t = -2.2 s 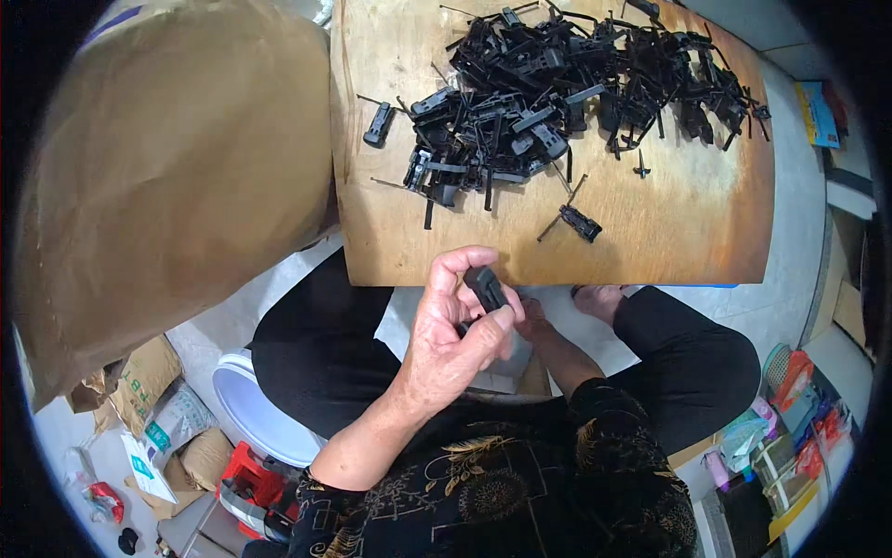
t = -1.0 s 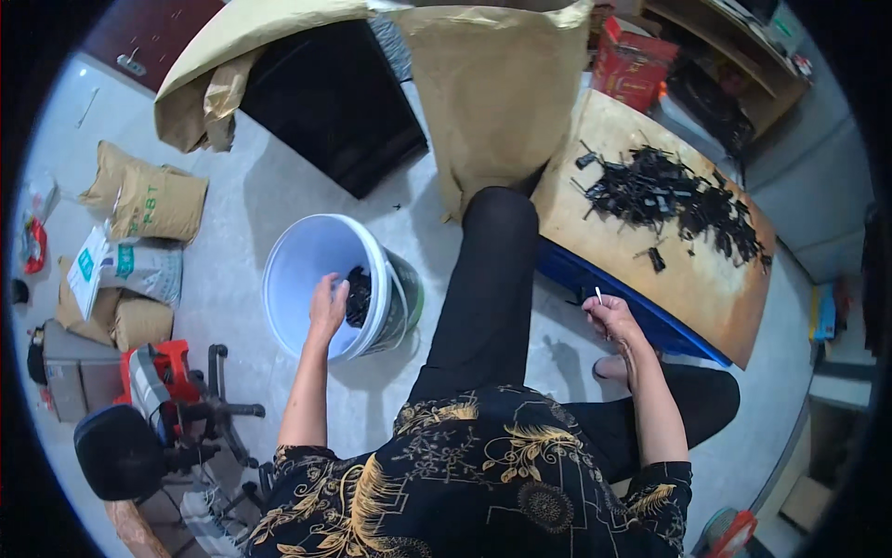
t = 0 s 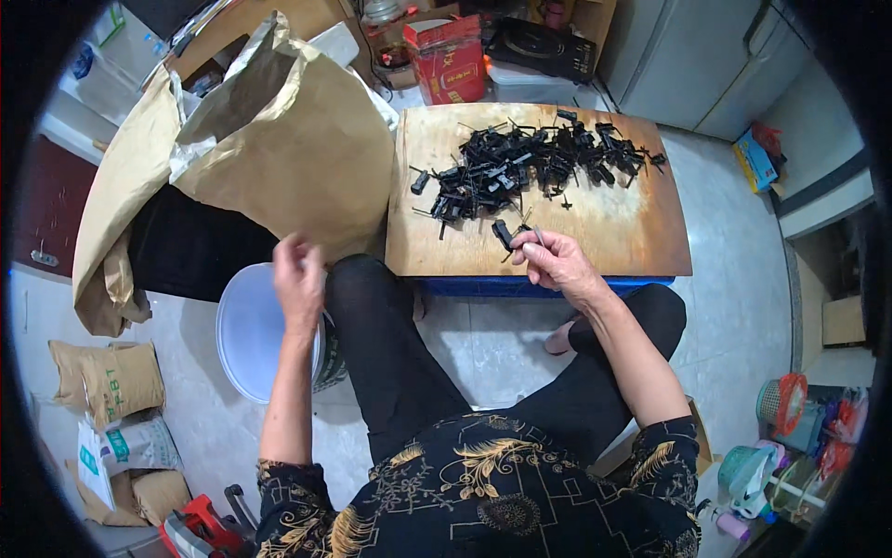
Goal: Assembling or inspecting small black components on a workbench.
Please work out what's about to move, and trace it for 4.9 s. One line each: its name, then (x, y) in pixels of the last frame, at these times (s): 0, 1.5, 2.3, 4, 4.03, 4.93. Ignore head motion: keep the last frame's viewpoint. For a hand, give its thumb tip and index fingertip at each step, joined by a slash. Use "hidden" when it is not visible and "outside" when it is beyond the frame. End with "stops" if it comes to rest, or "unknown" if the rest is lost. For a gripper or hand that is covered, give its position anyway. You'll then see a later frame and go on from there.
small metal blade tool: (539, 239) (521, 219) (514, 216) (517, 223) (516, 223) hidden
black plastic component: (503, 234) (513, 210) (508, 214) (506, 225) (505, 225) (457, 213)
left hand: (325, 252)/(312, 234) (519, 218)/(513, 204) (511, 227)/(512, 206) (515, 237)/(515, 220) (514, 237)/(515, 221) (453, 179)/(458, 193)
right hand: (525, 248)/(516, 249) (529, 215)/(517, 211) (515, 212)/(506, 204) (518, 229)/(511, 240) (518, 230)/(511, 240) (530, 229)/(541, 222)

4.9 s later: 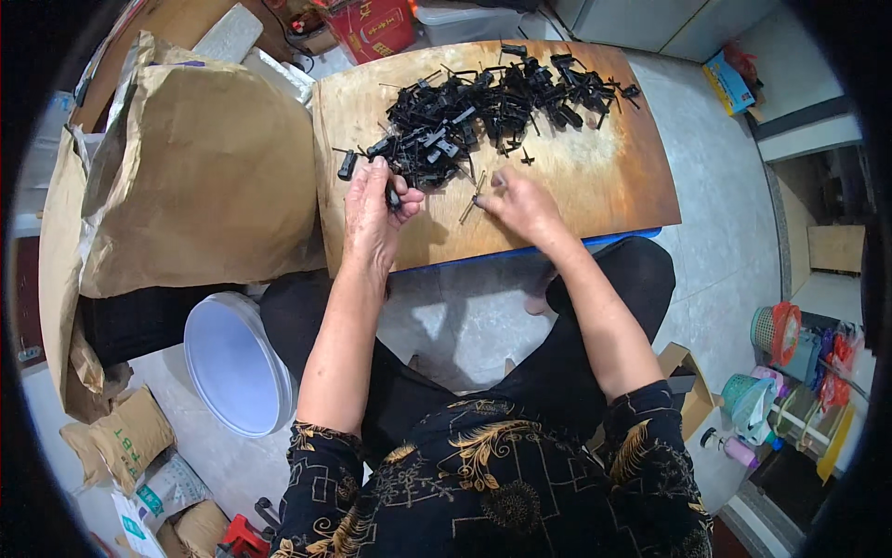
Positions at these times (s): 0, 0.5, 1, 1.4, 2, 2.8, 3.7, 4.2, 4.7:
small metal blade tool: hidden hidden hidden hidden (479, 222) (470, 215) (501, 196) (496, 201) (474, 207)
black plastic component: (393, 198) (431, 250) (439, 270) (439, 273) hidden hidden (431, 252) hidden hidden
black plastic component: (488, 204) (486, 199) (474, 242) (473, 245) (455, 210) (459, 214) (455, 209) (472, 220) (465, 201)
left hand: (380, 157)/(390, 172) (455, 193)/(465, 205) (467, 233)/(493, 227) (469, 234)/(491, 219) (471, 227)/(463, 196) (472, 225)/(459, 203) (454, 209)/(464, 185) (479, 233)/(489, 205) (466, 215)/(469, 189)
right hand: (487, 192)/(499, 180) (499, 210)/(496, 188) (493, 245)/(480, 223) (493, 247)/(477, 223) (490, 218)/(482, 222) (474, 220)/(475, 225) (481, 206)/(473, 203) (480, 215)/(470, 215) (482, 206)/(461, 198)

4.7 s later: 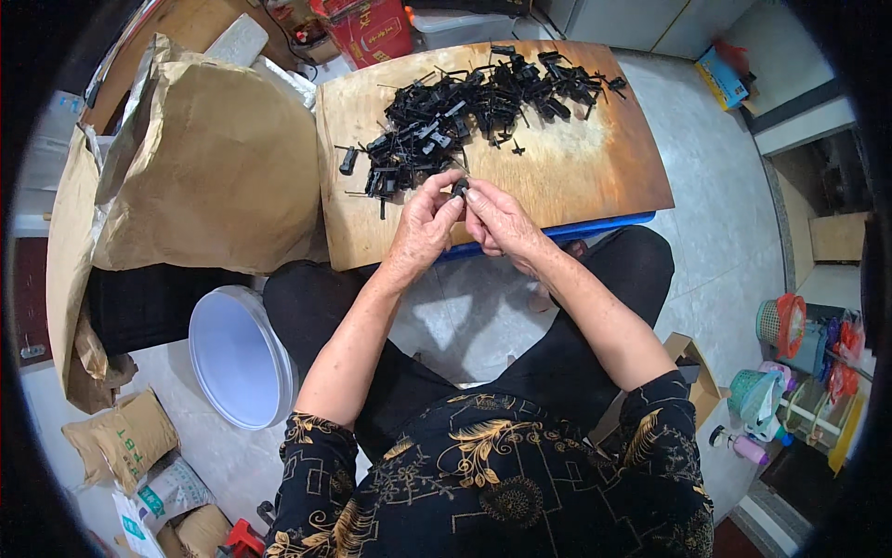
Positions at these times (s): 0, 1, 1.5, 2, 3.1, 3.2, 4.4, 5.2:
small metal blade tool: (467, 194) (465, 160) (473, 135) (501, 137) (482, 183) (482, 184) (457, 190) (489, 176)
black plastic component: hidden (419, 226) (417, 230) (436, 237) (434, 261) (434, 261) hidden (425, 248)
black plastic component: (459, 188) (416, 173) (411, 206) (432, 214) (436, 238) (437, 239) hidden hidden
black plastic component: hidden hidden hidden (484, 189) (468, 200) (468, 201) (451, 193) (453, 194)
left hand: (459, 201)/(462, 177) (420, 174)/(419, 156) (406, 169)/(409, 181) (433, 175)/(453, 174) (461, 201)/(467, 197) (464, 203)/(466, 195) (452, 198)/(453, 175) (448, 194)/(454, 177)
right hand: (474, 191)/(455, 187) (456, 160)/(463, 145) (456, 144)/(466, 140) (495, 140)/(490, 139) (478, 200)/(465, 181) (478, 196)/(465, 180) (458, 187)/(447, 184) (465, 189)/(464, 188)

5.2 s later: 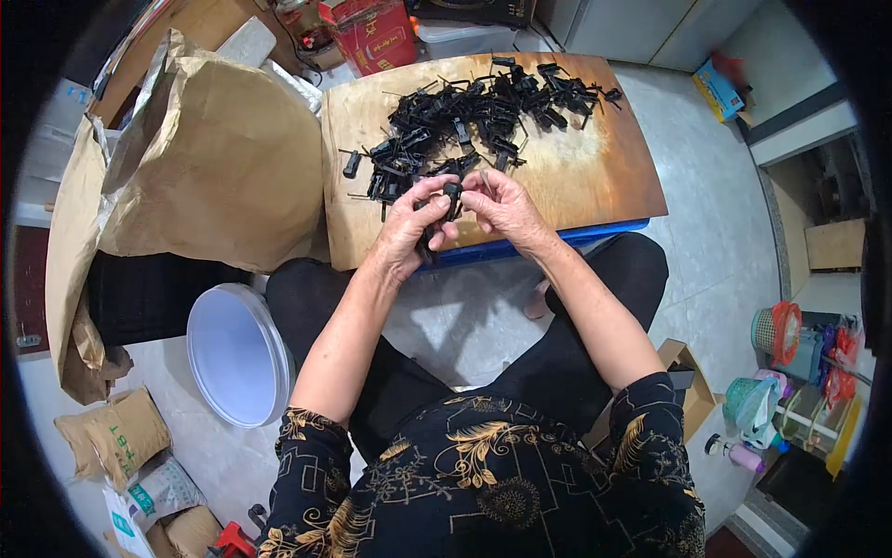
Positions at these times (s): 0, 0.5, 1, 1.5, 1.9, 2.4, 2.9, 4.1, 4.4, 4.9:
small metal blade tool: (486, 181) (475, 193) (455, 196) (451, 193) (460, 193) (472, 193) (483, 192) (448, 196) (449, 202) (439, 198)
black plastic component: (452, 198) (451, 208) (443, 201) (442, 203) (359, 191) (239, 350) hidden hidden hidden hidden
black plastic component: hidden hidden hidden (484, 191) (481, 191) (479, 190) hidden (432, 198) (437, 205) (430, 204)
left hand: (447, 198)/(453, 181) (464, 222)/(465, 192) (458, 209)/(455, 192) (450, 208)/(443, 187) (368, 199)/(361, 183) (245, 355)/(244, 349) (236, 317)/(226, 312) (448, 206)/(439, 184) (451, 215)/(444, 198) (442, 212)/(432, 191)
right hand: (464, 193)/(462, 192) (459, 200)/(458, 211) (460, 198)/(460, 210) (452, 201)/(454, 210) (461, 186)/(457, 182) (497, 196)/(501, 190) (478, 201)/(481, 196) (454, 200)/(453, 203) (455, 207)/(458, 212) (445, 205)/(446, 207)

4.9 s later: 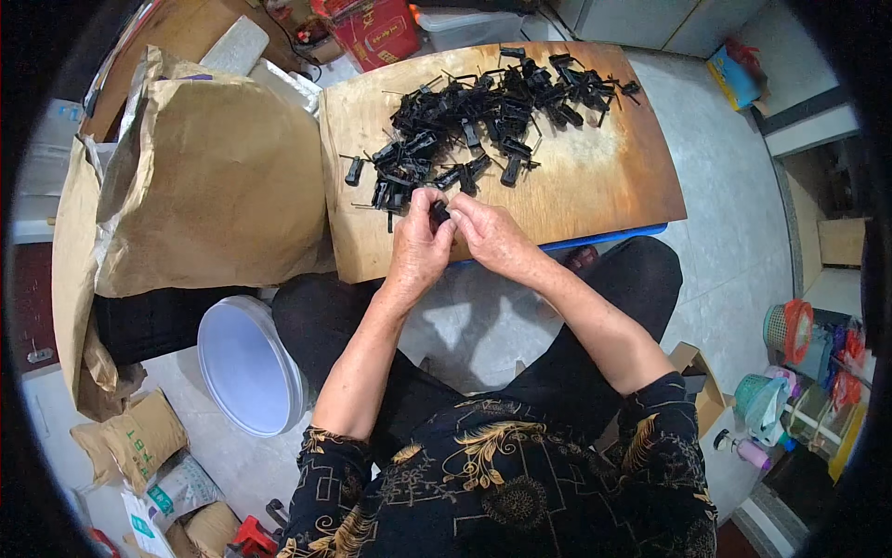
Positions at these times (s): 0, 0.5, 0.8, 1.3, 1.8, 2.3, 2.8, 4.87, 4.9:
small metal blade tool: (449, 208) (475, 203) (478, 204) (479, 204) (455, 214) (457, 208) (455, 205) (474, 192) (474, 191)
black plastic component: (439, 213) (423, 212) (447, 226) (460, 220) (446, 211) (451, 204) (452, 200) hidden hidden
black plastic component: (511, 170) (511, 170) (511, 170) (511, 170) (511, 170) (511, 170) (511, 170) (457, 203) (457, 203)
left hand: (452, 222)/(440, 200) (422, 212)/(422, 186) (446, 224)/(454, 195) (458, 234)/(465, 205) (449, 221)/(450, 193) (453, 217)/(455, 190) (451, 212)/(455, 186) (467, 214)/(455, 198) (465, 215)/(455, 198)
right hand: (455, 216)/(456, 217) (461, 214)/(459, 215) (462, 222)/(459, 218) (462, 229)/(459, 219) (461, 215)/(449, 204) (462, 210)/(449, 200) (458, 206)/(446, 199) (464, 201)/(464, 210) (465, 200)/(464, 211)

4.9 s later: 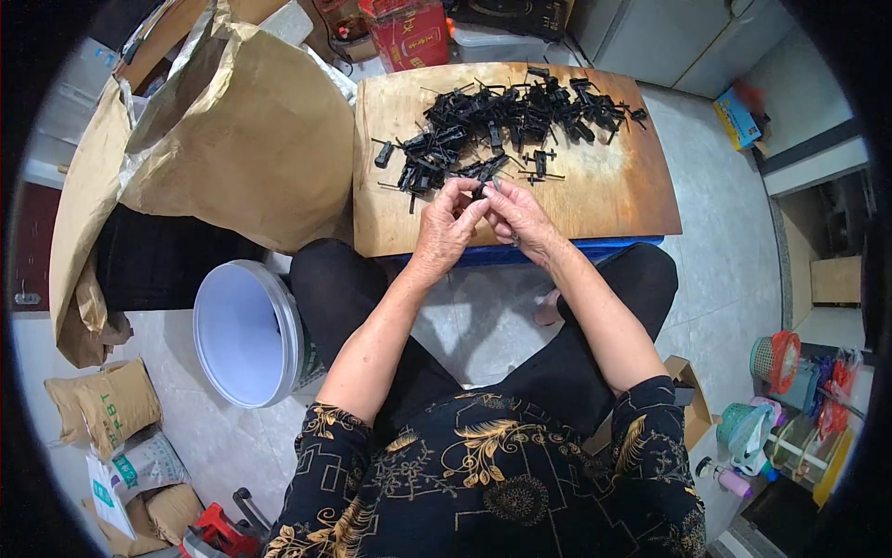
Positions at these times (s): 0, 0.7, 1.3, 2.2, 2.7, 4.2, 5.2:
small metal blade tool: (496, 183) (485, 196) (485, 194) (475, 197) (477, 199) (477, 208) hidden
black plastic component: (479, 191) (480, 189) (479, 192) (470, 197) (459, 181) (466, 205) (220, 326)
left hand: (486, 202)/(478, 188) (481, 203)/(482, 183) (480, 204)/(483, 182) (473, 205)/(475, 184) (453, 188)/(447, 168) (478, 215)/(473, 200) (236, 322)/(230, 311)
right hand: (487, 189)/(485, 199) (487, 196)/(478, 189) (489, 195)/(474, 189) (477, 195)/(464, 191) (480, 198)/(476, 195) (479, 210)/(477, 219) (553, 187)/(556, 178)

